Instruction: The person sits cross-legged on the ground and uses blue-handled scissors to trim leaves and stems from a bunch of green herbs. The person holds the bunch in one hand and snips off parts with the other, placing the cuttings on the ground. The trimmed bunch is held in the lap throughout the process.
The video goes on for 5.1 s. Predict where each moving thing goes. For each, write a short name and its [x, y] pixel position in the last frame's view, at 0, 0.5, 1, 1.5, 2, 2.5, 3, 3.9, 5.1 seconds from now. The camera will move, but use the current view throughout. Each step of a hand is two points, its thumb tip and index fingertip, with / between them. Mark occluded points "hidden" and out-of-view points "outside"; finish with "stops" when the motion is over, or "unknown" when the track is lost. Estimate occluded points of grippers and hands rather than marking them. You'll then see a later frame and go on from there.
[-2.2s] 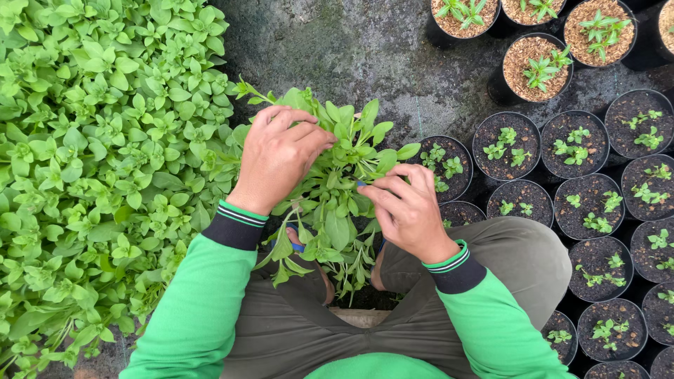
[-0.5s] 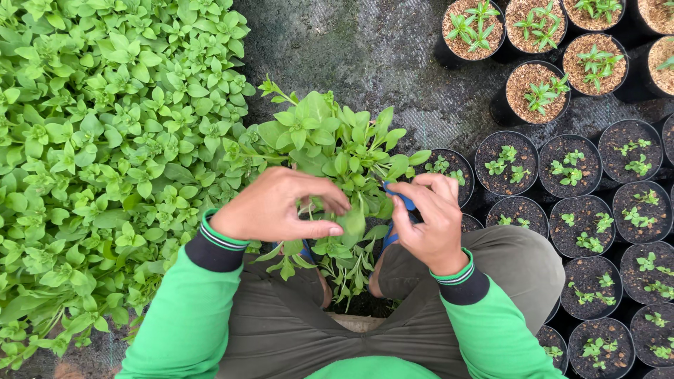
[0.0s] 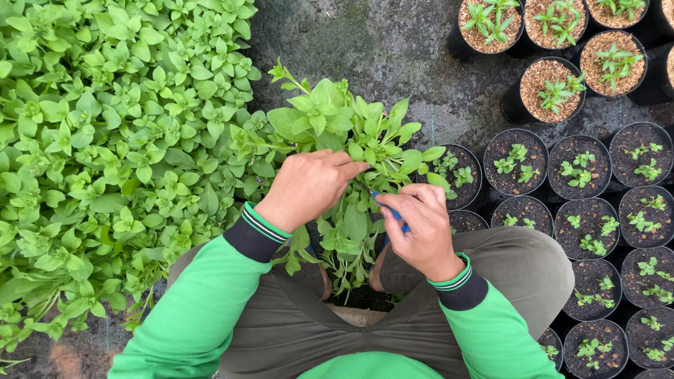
blue-handled scissors: [388, 207] [386, 205] [380, 205] [378, 203] [381, 205] [383, 203] [382, 205] [376, 198] [384, 197]
left hand: [348, 179]/[362, 167] [348, 186]/[371, 160] [342, 181]/[368, 156] [345, 185]/[369, 154] [353, 193]/[370, 162] [354, 181]/[354, 175] [346, 179]/[368, 158] [342, 173]/[376, 136] [332, 163]/[361, 131]
right hand: [385, 209]/[380, 197] [381, 207]/[380, 194] [375, 209]/[373, 195] [372, 206]/[372, 194] [376, 207]/[375, 194] [381, 206]/[378, 196] [378, 207]/[377, 197] [372, 203]/[371, 191] [379, 200]/[378, 189]

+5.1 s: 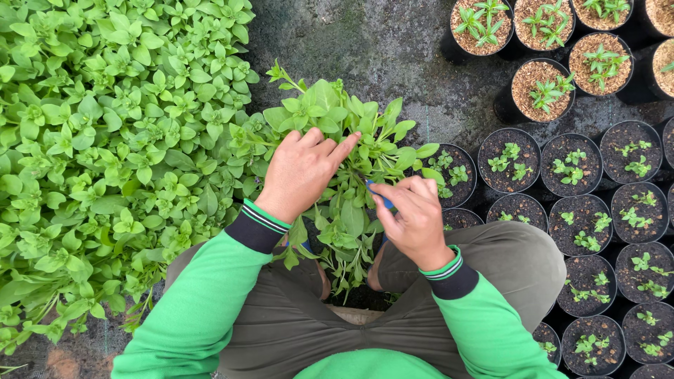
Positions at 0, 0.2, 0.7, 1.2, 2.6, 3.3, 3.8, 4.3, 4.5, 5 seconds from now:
blue-handled scissors: [379, 194] [400, 192] [411, 193] [415, 186] [398, 197] [377, 186] [389, 199] [367, 208] [377, 210] [411, 195]
left hand: [328, 161]/[356, 129] [342, 157]/[352, 132] [371, 191]/[380, 179] [358, 185]/[360, 182] [355, 187]/[359, 168] [354, 171]/[359, 165] [349, 233]/[335, 210] [326, 238]/[326, 226] [324, 245]/[324, 234] [360, 228]/[352, 228]
right hand: [375, 197]/[373, 185] [399, 197]/[399, 184] [412, 196]/[411, 185] [418, 189]/[415, 179] [396, 200]/[394, 189] [379, 194]/[372, 185] [385, 197]/[379, 189] [363, 207]/[359, 200] [372, 208]/[366, 200] [413, 195]/[410, 185]

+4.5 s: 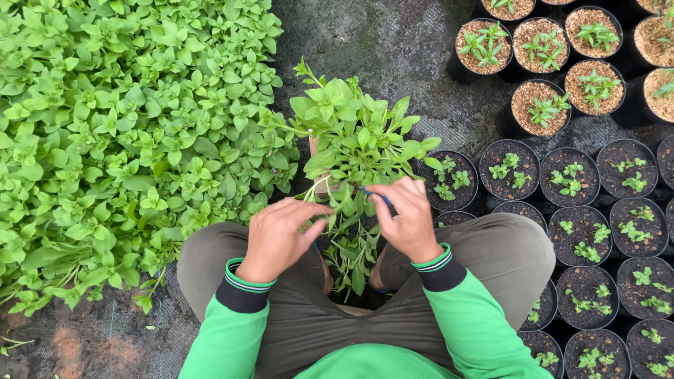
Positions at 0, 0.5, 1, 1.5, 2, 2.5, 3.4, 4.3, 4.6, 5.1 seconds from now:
blue-handled scissors: [378, 198] [410, 185] [419, 193] [394, 195] [384, 191] [446, 175] [338, 196] [396, 188] [381, 200] [353, 184]
left hand: [328, 226]/[329, 214] [361, 220]/[353, 222] [373, 222]/[365, 211] [366, 172]/[364, 165] [368, 171]/[366, 165] [394, 208]/[399, 195] [312, 190]/[300, 184] [326, 216]/[327, 199] [335, 189]/[339, 175] [341, 169]/[344, 157]
right hand: [374, 196]/[369, 188] [412, 186]/[409, 176] [418, 192]/[414, 182] [391, 199]/[393, 187] [379, 193]/[381, 180] [446, 180]/[448, 169] [349, 210]/[340, 200] [399, 189]/[395, 180] [380, 202]/[376, 191] [364, 197]/[354, 183]

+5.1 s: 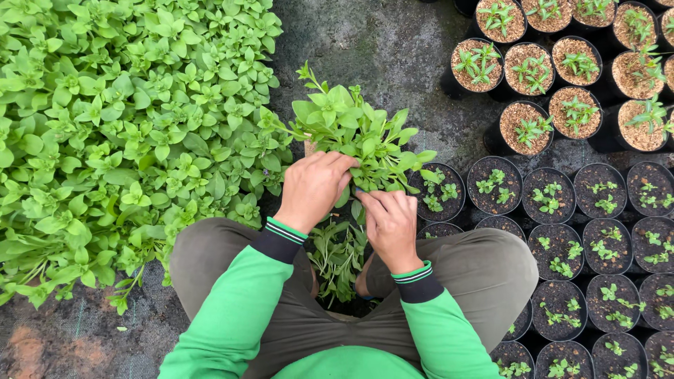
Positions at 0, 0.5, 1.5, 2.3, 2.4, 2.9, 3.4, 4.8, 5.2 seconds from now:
blue-handled scissors: [359, 193] [358, 201] [425, 184] [426, 200] [420, 210] [402, 204] [417, 198] [399, 199] [396, 202]
leafy green herb plant: [358, 141] [358, 141] [357, 154] [372, 158] stops
left hand: [349, 176]/[354, 165] [351, 178]/[347, 167] [315, 145]/[324, 138] [377, 200]/[384, 188] [372, 197]/[377, 188] [369, 193]/[370, 185] [383, 238]/[390, 212] [369, 177]/[378, 169] [369, 175]/[376, 170]
right hand: [369, 206]/[361, 192] [366, 210]/[358, 203] [426, 193]/[429, 177] [427, 205]/[429, 197] [421, 213]/[423, 204] [398, 205]/[399, 193] [416, 203]/[416, 192] [408, 211]/[398, 199] [407, 220]/[397, 206]

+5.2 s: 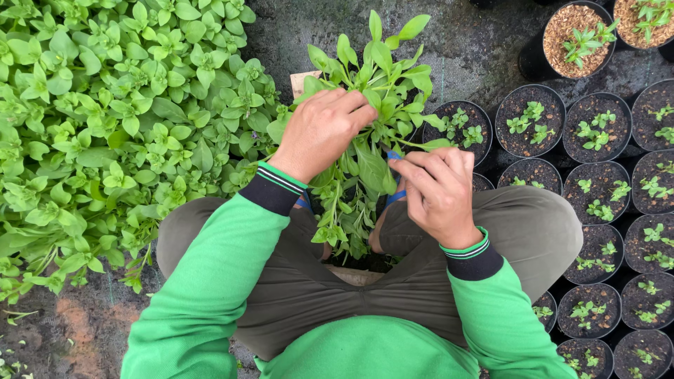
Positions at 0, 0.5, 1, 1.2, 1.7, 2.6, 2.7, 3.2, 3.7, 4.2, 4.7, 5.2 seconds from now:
blue-handled scissors: [394, 157] [383, 163] [376, 156] [377, 160] [376, 151] [360, 169] [359, 170] [392, 178] [397, 169] [387, 164] [381, 160] [370, 156]
left hand: [358, 125]/[367, 118] [362, 124]/[368, 118] [359, 122]/[364, 117] [358, 121]/[365, 116] [359, 121]/[366, 117] [361, 122]/[365, 117] [361, 122]/[365, 115] [354, 126]/[354, 107] [346, 140]/[354, 138] [345, 140]/[346, 137] [344, 140]/[342, 137] [315, 125]/[316, 117]
right hand: [408, 177]/[394, 163] [398, 181]/[382, 168] [390, 177]/[374, 161] [389, 180]/[373, 162] [383, 166]/[375, 153] [356, 175]/[357, 162] [356, 175]/[357, 164] [383, 178]/[388, 171] [397, 169]/[399, 163] [386, 167]/[384, 155] [383, 166]/[380, 153] [381, 168]/[374, 157]

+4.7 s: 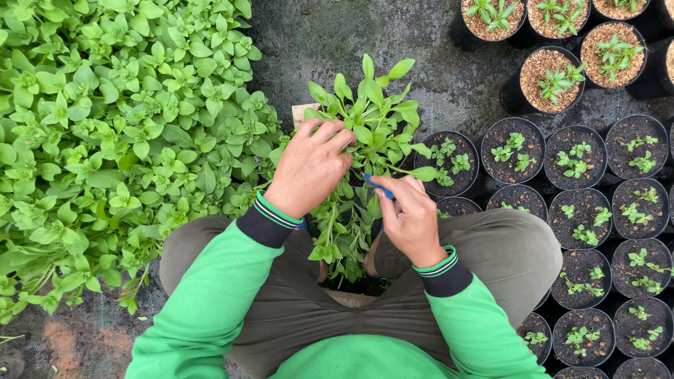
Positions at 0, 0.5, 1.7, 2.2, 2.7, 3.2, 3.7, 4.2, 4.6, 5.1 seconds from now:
blue-handled scissors: [376, 185] [365, 181] [375, 188] [372, 199] [368, 191] [368, 198] [354, 205] [365, 201] [354, 204] [361, 206]
left hand: [342, 166]/[340, 164] [316, 153]/[317, 145] [340, 176]/[337, 165] [337, 294]/[328, 273] [300, 207]/[296, 197] [337, 228]/[318, 200] [318, 208]/[316, 198] [315, 209]/[313, 196] [323, 214]/[309, 213] [334, 235]/[304, 219]
right hand: [378, 191]/[375, 178] [376, 192]/[369, 182] [377, 189]/[373, 178] [371, 199]/[367, 191] [371, 191]/[364, 183] [371, 199]/[366, 193] [358, 206]/[350, 198] [370, 205]/[364, 199] [360, 208]/[350, 200] [367, 209]/[359, 202]

